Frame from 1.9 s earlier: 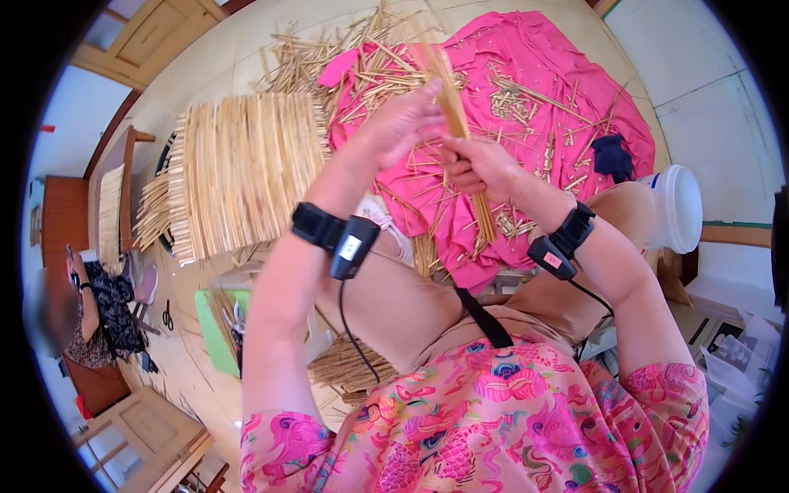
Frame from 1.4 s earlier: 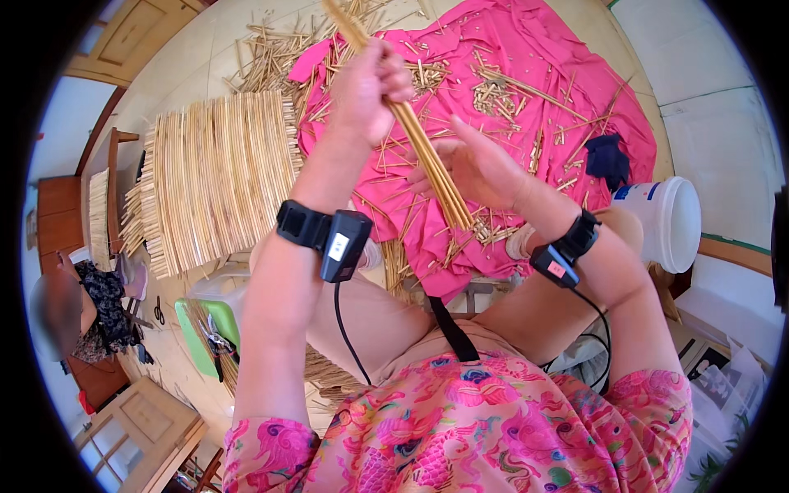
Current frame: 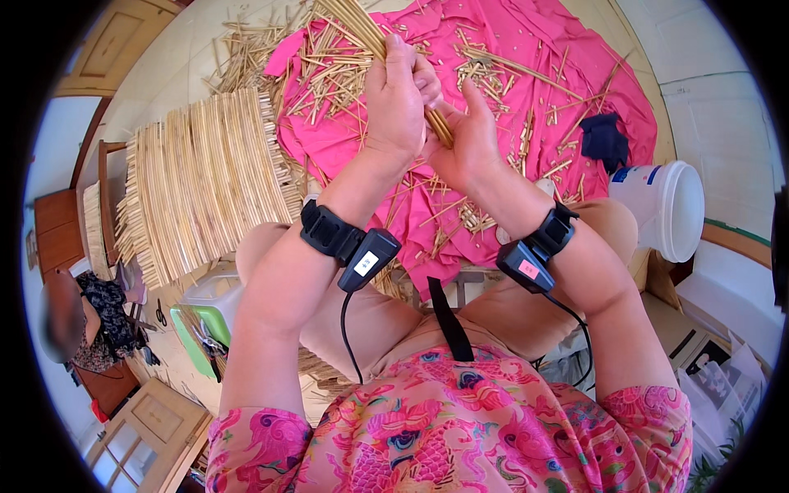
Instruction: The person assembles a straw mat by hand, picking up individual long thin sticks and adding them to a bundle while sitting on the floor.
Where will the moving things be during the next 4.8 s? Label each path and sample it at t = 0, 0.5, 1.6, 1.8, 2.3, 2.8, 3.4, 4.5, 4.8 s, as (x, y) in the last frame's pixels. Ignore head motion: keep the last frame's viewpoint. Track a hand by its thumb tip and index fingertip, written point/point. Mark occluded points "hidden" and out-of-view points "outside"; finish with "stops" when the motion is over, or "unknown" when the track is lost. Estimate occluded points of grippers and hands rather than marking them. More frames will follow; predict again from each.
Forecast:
bundle of long straw sticks: (388, 59) (376, 49) (239, 84) (234, 89) (257, 79) (350, 64) (392, 48) (336, 59) (362, 49)
long thin straw stick: hidden hidden hidden hidden (411, 187) (409, 45) (402, 76) hidden hidden
left hand: (390, 35)/(412, 72) (388, 22)/(401, 48) (238, 45)/(245, 62) (239, 56)/(241, 73) (266, 49)/(271, 64) (371, 67)/(384, 91) (416, 85)/(425, 113) (355, 55)/(374, 80) (385, 40)/(401, 74)
right hand: (471, 82)/(416, 95) (466, 71)/(410, 87) (392, 191)/(395, 189) (371, 199)/(376, 190) (383, 214)/(380, 216) (434, 135)/(429, 82) (415, 158)/(421, 154) (451, 94)/(419, 117) (453, 73)/(409, 89)

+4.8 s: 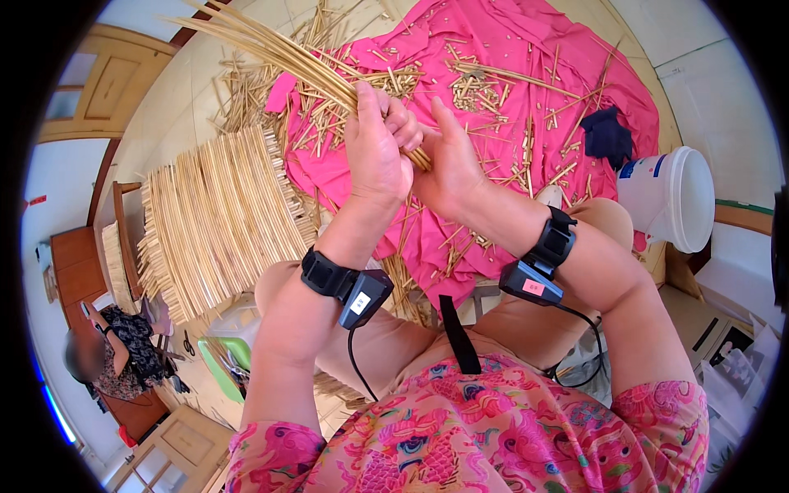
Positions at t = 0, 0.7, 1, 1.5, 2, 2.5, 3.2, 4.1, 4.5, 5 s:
bundle of long straw sticks: (343, 94) (322, 87) (312, 87) (299, 104) (301, 95) (317, 97) (368, 105) (414, 125) (419, 127) (427, 125)
long thin straw stick: hidden hidden hidden hidden (475, 201) (463, 210) (434, 148) (438, 122) stops
left hand: (362, 82)/(382, 114) (341, 74)/(352, 96) (338, 78)/(340, 98) (316, 90)/(324, 103) (317, 84)/(328, 97) (335, 76)/(341, 90) (391, 104)/(397, 125) (430, 138)/(450, 162) (435, 136)/(456, 162) (440, 137)/(449, 166)
right hand: (436, 102)/(395, 125) (483, 78)/(453, 95) (511, 156)/(513, 160) (482, 210)/(481, 214) (467, 215)/(469, 216) (459, 227)/(459, 225) (438, 133)/(439, 120) (438, 104)/(441, 91) (442, 101)/(445, 87) (438, 100)/(441, 84)

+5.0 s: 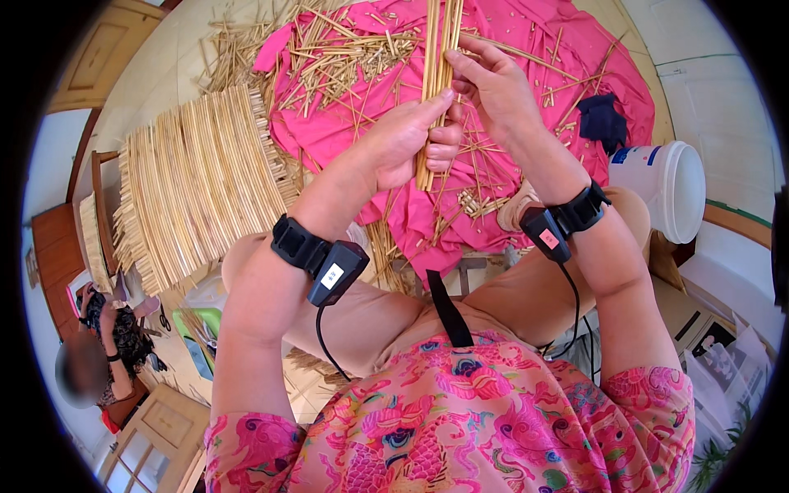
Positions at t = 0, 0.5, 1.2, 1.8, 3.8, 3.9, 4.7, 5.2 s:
bundle of long straw sticks: (436, 76) (479, 67) (539, 50) (520, 47) (508, 44) (511, 41) (412, 11) (288, 9)
left hand: (450, 88)/(458, 118) (471, 134)/(442, 162) (394, 75)/(451, 93) (406, 74)/(453, 94) (468, 115)/(441, 144) (467, 115)/(440, 144) (389, 56)/(404, 81) (262, 20)/(278, 36)
right hand: (450, 53)/(452, 40) (465, 33)/(446, 59) (546, 9)/(541, 55) (514, 10)/(516, 57) (480, 17)/(485, 56) (483, 14)/(491, 57) outside/(389, 10) (444, 104)/(441, 107)

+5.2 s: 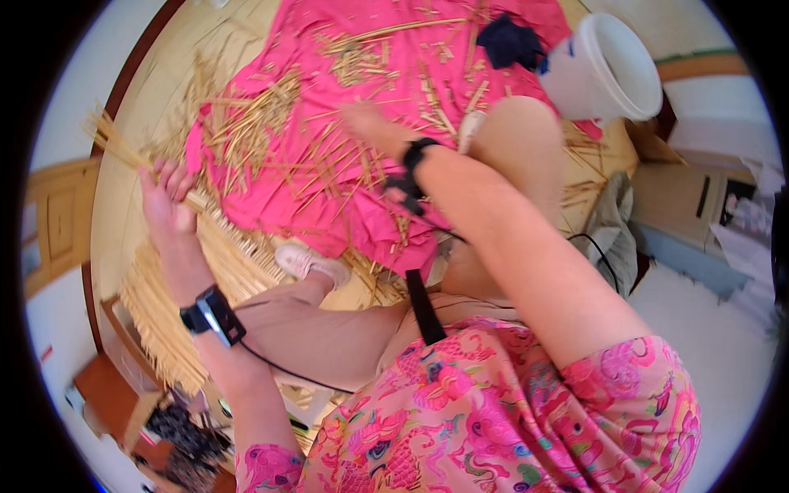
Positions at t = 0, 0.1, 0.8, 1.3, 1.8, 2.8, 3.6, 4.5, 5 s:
bundle of long straw sticks: (150, 168) (130, 206) (114, 262) (117, 250) (148, 220) (261, 149) (233, 160) (229, 146) (190, 159)
long thin straw stick: hidden hidden hidden (393, 208) (385, 185) (295, 132) (284, 72) (227, 153) hidden
left hand: (141, 186)/(156, 191) (132, 182)/(146, 187) (110, 257)/(123, 253) (114, 244)/(126, 243) unknown
right hand: (327, 133)/(329, 136) (391, 145)/(393, 143) (381, 207)/(382, 202) (374, 220)/(381, 219) (391, 205)/(390, 203) (270, 35)/(266, 48) outside (267, 208)/(243, 208) (270, 141)/(251, 180)

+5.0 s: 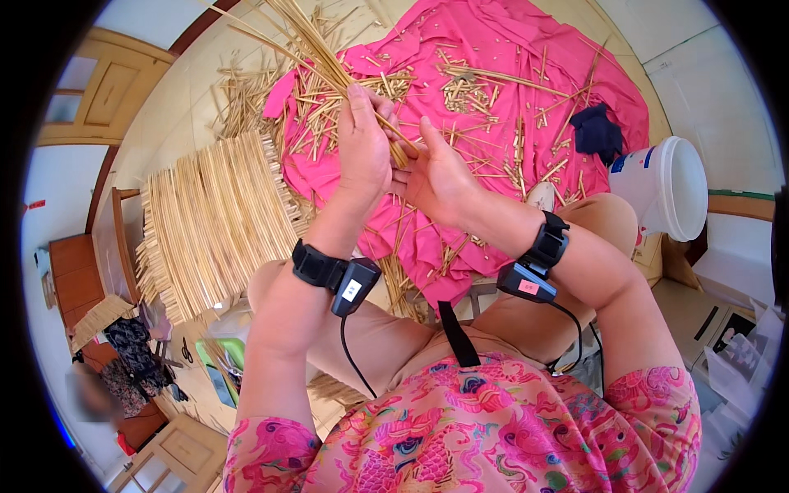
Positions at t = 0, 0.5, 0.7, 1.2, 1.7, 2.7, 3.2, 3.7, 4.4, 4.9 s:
bundle of long straw sticks: (343, 86) (361, 80) (350, 73) (356, 82) (353, 93) (252, 135) (270, 161) (272, 143) (325, 94) (420, 115)
long thin straw stick: hidden hidden hidden hidden hidden hidden (412, 213) (411, 231) (424, 119) (462, 115)
left hand: (351, 87)/(377, 103) (379, 85)/(401, 104) (364, 71)/(383, 96) (371, 77)/(390, 101) (374, 93)/(397, 114) (224, 100)/(236, 110) (211, 113)/(220, 127) (225, 101)/(236, 114) (342, 93)/(349, 115) (422, 145)/(436, 181)
right hand: (425, 121)/(385, 143) (431, 118)/(401, 125) (423, 113)/(384, 127) (431, 101)/(400, 119) (432, 98)/(421, 128) (435, 231)/(442, 230) (409, 218)/(412, 214) (407, 230)/(407, 233) (436, 85)/(427, 91) (513, 29)/(499, 34)

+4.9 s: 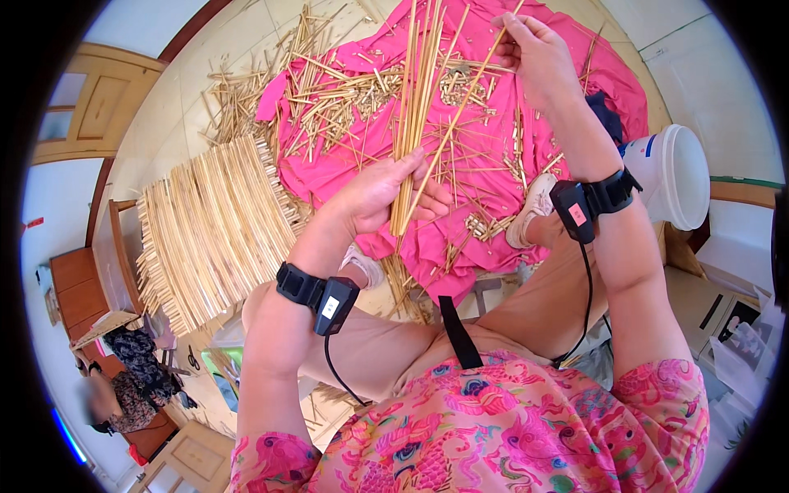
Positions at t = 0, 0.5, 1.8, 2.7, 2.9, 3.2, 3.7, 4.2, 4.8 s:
bundle of long straw sticks: (414, 113) (422, 126) (399, 113) (385, 111) (380, 112) (390, 113) (406, 121) (437, 125) (476, 82)
long thin straw stick: (459, 111) (450, 120) (456, 94) (404, 98) (410, 99) (411, 100) (419, 104) hidden hidden
left hand: (418, 145)/(435, 182) (423, 151)/(428, 183) (406, 139)/(414, 163) (393, 142)/(413, 161) (393, 143)/(409, 157) (399, 141)/(409, 160) (414, 145)/(418, 171) (434, 150)/(438, 177) (388, 126)/(445, 148)
right hand: (508, 20)/(493, 26) (484, 27)/(476, 35) (511, 14)/(506, 18) (419, 152)/(408, 146) (415, 152)/(407, 143) (415, 104)/(419, 91) (423, 89)/(427, 101) (423, 73)/(400, 90) (475, 27)/(482, 63)

